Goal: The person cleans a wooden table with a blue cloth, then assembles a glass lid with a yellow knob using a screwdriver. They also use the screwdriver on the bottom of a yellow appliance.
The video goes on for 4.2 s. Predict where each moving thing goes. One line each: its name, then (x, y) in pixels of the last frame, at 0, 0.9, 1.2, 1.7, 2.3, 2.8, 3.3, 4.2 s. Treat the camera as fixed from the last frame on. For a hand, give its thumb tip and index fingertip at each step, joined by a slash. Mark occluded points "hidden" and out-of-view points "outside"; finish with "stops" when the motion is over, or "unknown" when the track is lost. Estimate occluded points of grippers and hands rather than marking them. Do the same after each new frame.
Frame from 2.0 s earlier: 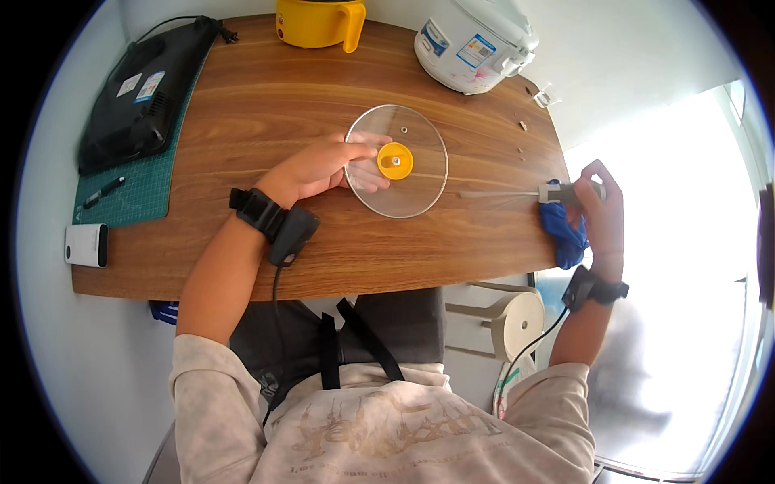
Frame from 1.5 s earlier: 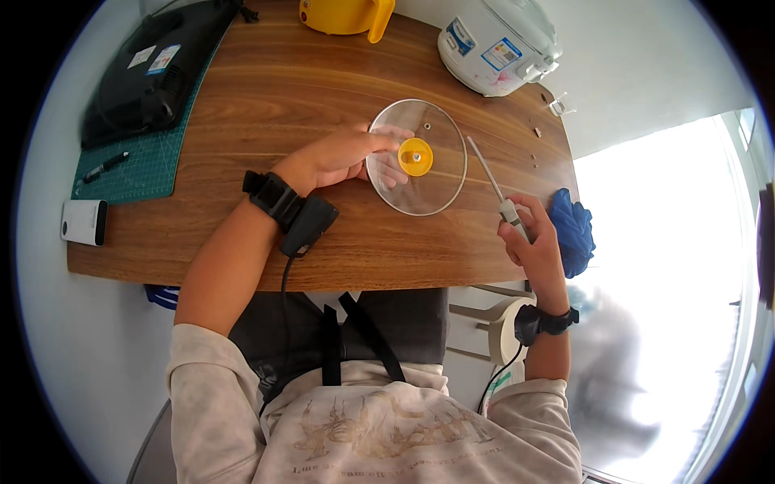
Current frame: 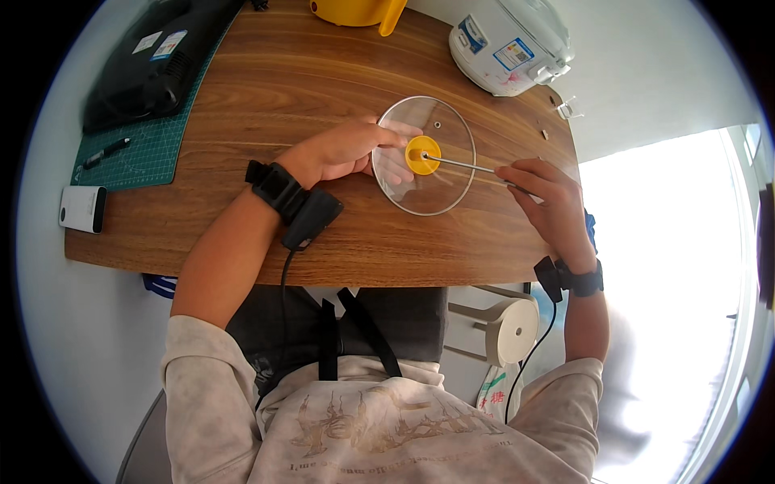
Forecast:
glass lid with yellow knob: (424, 155) (423, 156) (424, 153) (428, 104) (428, 117) (424, 122) (426, 123) (430, 94)
gray-handled screwdriver: (493, 172) (483, 165) (473, 181) (469, 169) (490, 165) (486, 166) (487, 158) (429, 174)
left hand: (405, 140)/(421, 136) (407, 140)/(422, 134) (409, 144)/(421, 135) (404, 106)/(418, 87) (404, 114)/(411, 97) (403, 121)/(412, 101) (404, 123)/(416, 103) (404, 103)/(416, 75)
right hand: (513, 187)/(503, 174) (512, 189)/(491, 172) (494, 207)/(482, 191) (470, 188)/(473, 176) (495, 186)/(503, 170) (492, 181)/(497, 162) (493, 174)/(497, 155) (441, 173)/(418, 170)

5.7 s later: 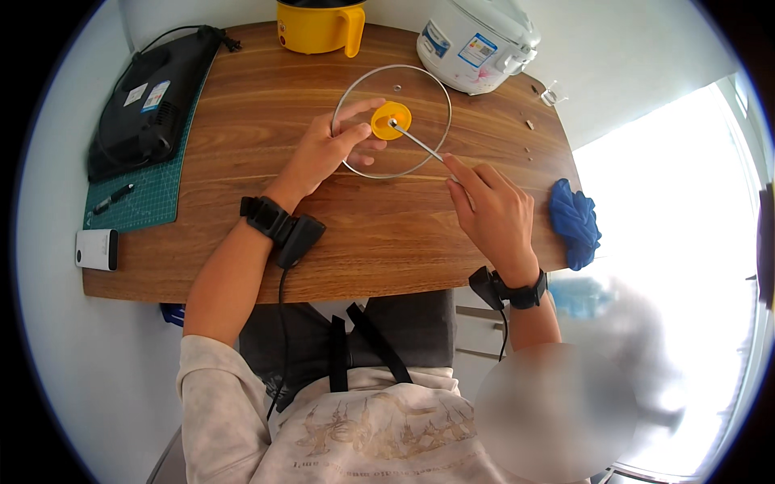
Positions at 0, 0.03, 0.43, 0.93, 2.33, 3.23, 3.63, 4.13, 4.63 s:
glass lid with yellow knob: (392, 121) (392, 121) (393, 122) (395, 126) (393, 108) (397, 114) (397, 117) (399, 116) (396, 105)
gray-handled screwdriver: (441, 160) (441, 160) (444, 160) (446, 157) (446, 162) (454, 152) (454, 151) (460, 160) (437, 178)
left hand: (368, 126)/(382, 101) (369, 127)/(382, 101) (369, 128)/(383, 103) (370, 130)/(383, 107) (368, 113)/(379, 87) (370, 119)/(385, 91) (371, 120)/(386, 96) (374, 117)/(391, 99) (369, 107)/(384, 84)
right hand: (454, 182)/(450, 160) (454, 182)/(450, 160) (459, 183)/(453, 160) (467, 181)/(457, 157) (454, 183)/(457, 161) (477, 174)/(467, 153) (481, 173)/(467, 151) (472, 182)/(469, 158) (442, 184)/(425, 176)

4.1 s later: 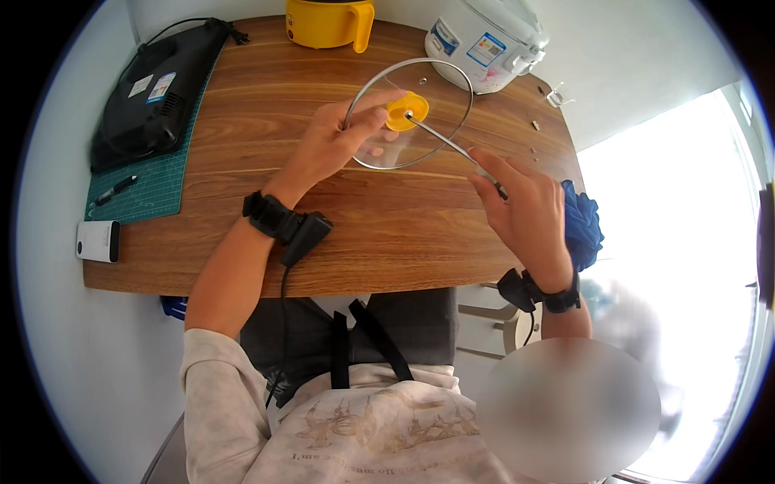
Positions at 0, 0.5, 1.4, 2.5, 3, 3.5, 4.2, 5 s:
glass lid with yellow knob: (408, 113) (406, 101) (395, 127) (394, 138) (395, 139) (397, 140) (402, 110) (400, 105)
gray-handled screwdriver: (469, 159) (444, 176) (455, 166) (450, 170) (448, 168) (448, 151) (441, 173) (488, 143)
left hand: (384, 112)/(401, 95) (379, 102)/(394, 80) (375, 117)/(388, 108) (375, 124)/(386, 119) (377, 126)/(389, 121) (380, 127)/(392, 121) (379, 125)/(392, 96) (371, 111)/(388, 87)
right hand: (480, 180)/(478, 156) (450, 182)/(432, 173) (461, 185)/(466, 164) (458, 187)/(461, 168) (460, 186)/(457, 170) (479, 167)/(462, 154) (440, 191)/(443, 161) (473, 149)/(476, 142)

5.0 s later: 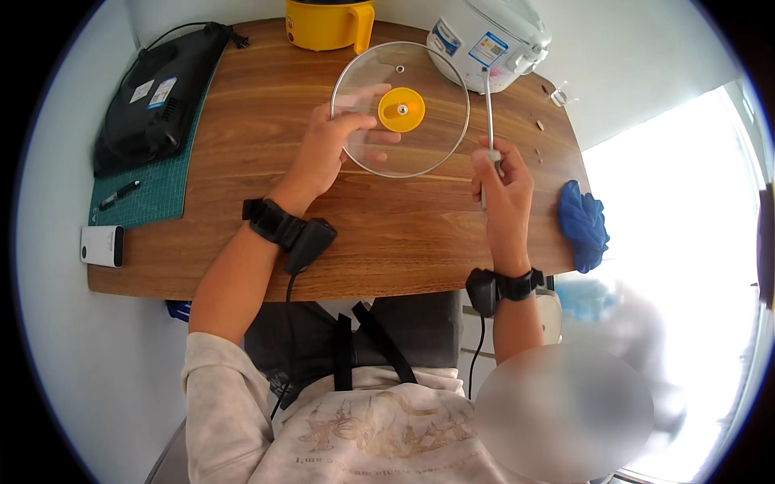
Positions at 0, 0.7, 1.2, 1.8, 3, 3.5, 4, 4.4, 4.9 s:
glass lid with yellow knob: (401, 109) (389, 120) (399, 138) (384, 116) (257, 94) (254, 103) stops
gray-handled screwdriver: (490, 145) (479, 108) (481, 116) (486, 116) (461, 119) (461, 119) (453, 121) (462, 119) (491, 121)
yellow electric pot: (327, 22) (327, 22) (327, 22) (327, 22) (327, 22) (327, 22) (325, 10) (350, 10) (397, 104)
left hand: (371, 115)/(388, 90) (353, 115)/(373, 107) (379, 137)/(384, 127) (357, 122)/(363, 97) (242, 95)/(247, 81) (238, 98)/(247, 87) (324, 19)/(326, 10) outside (316, 102)/(334, 92)
right hand: (475, 153)/(478, 145) (447, 110)/(450, 96) (450, 117)/(449, 106) (477, 108)/(463, 110) (451, 125)/(444, 119) (451, 124)/(445, 120) (445, 129)/(438, 124) (452, 124)/(442, 112) (487, 118)/(457, 91)

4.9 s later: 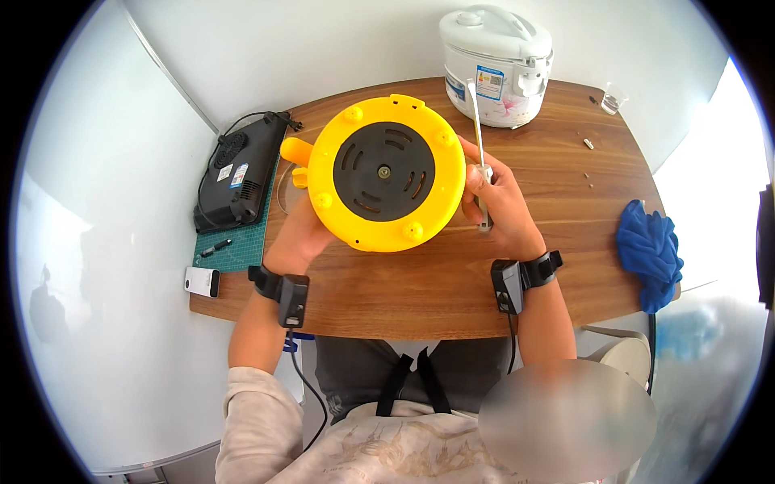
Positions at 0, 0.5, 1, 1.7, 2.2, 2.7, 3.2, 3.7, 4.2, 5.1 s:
gray-handled screwdriver: (482, 163) (486, 164) (472, 173) (503, 156) (516, 139) (457, 135) (445, 149) (455, 157) (453, 154) (416, 155)
yellow electric pot: (385, 173) (409, 195) (407, 217) (413, 217) (416, 219) (422, 219) stops
left hand: (330, 183)/(349, 169) (353, 209)/(354, 193) (357, 245)/(357, 234) (361, 165)/(379, 148) (362, 202)/(386, 158) (369, 200)/(391, 164) stops
right hand: (464, 164)/(448, 142) (471, 153)/(454, 159) (455, 164)/(460, 191) (513, 149)/(499, 144) (519, 137)/(522, 128) (454, 115)/(476, 62) (433, 130)/(475, 92) (445, 132)/(491, 105) (437, 133)/(487, 95) (393, 141)/(429, 79)

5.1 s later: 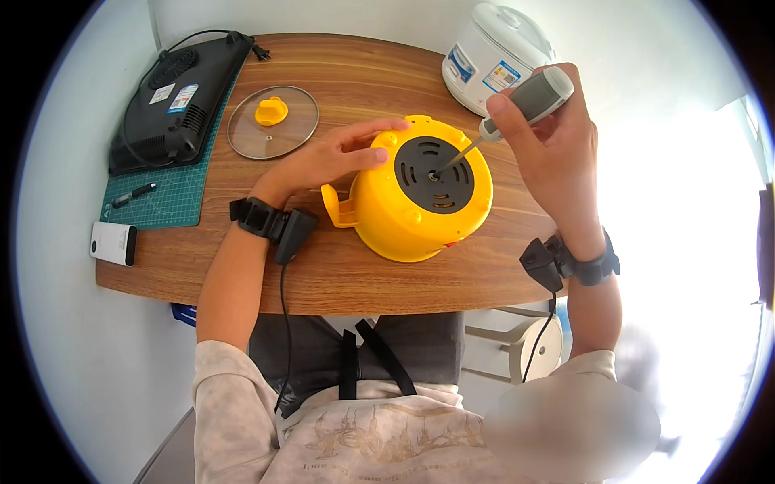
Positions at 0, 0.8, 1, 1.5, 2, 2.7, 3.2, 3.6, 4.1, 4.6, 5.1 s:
left hand: (390, 155)/(405, 128) (389, 156)/(403, 130) (388, 157)/(405, 128) (385, 155)/(403, 128) (389, 155)/(404, 129) (388, 154)/(404, 128) (388, 155)/(404, 128) (387, 154)/(404, 127) (410, 185)/(415, 137) (393, 202)/(403, 153) (417, 143)/(417, 106)
right hand: (483, 108)/(527, 70) (510, 72)/(521, 47) (511, 81)/(528, 54) (510, 99)/(509, 60) (517, 89)/(528, 42) (525, 80)/(532, 45) (530, 88)/(531, 50) (520, 89)/(530, 56) (524, 86)/(529, 54) (530, 90)/(546, 54) (528, 96)/(538, 60)

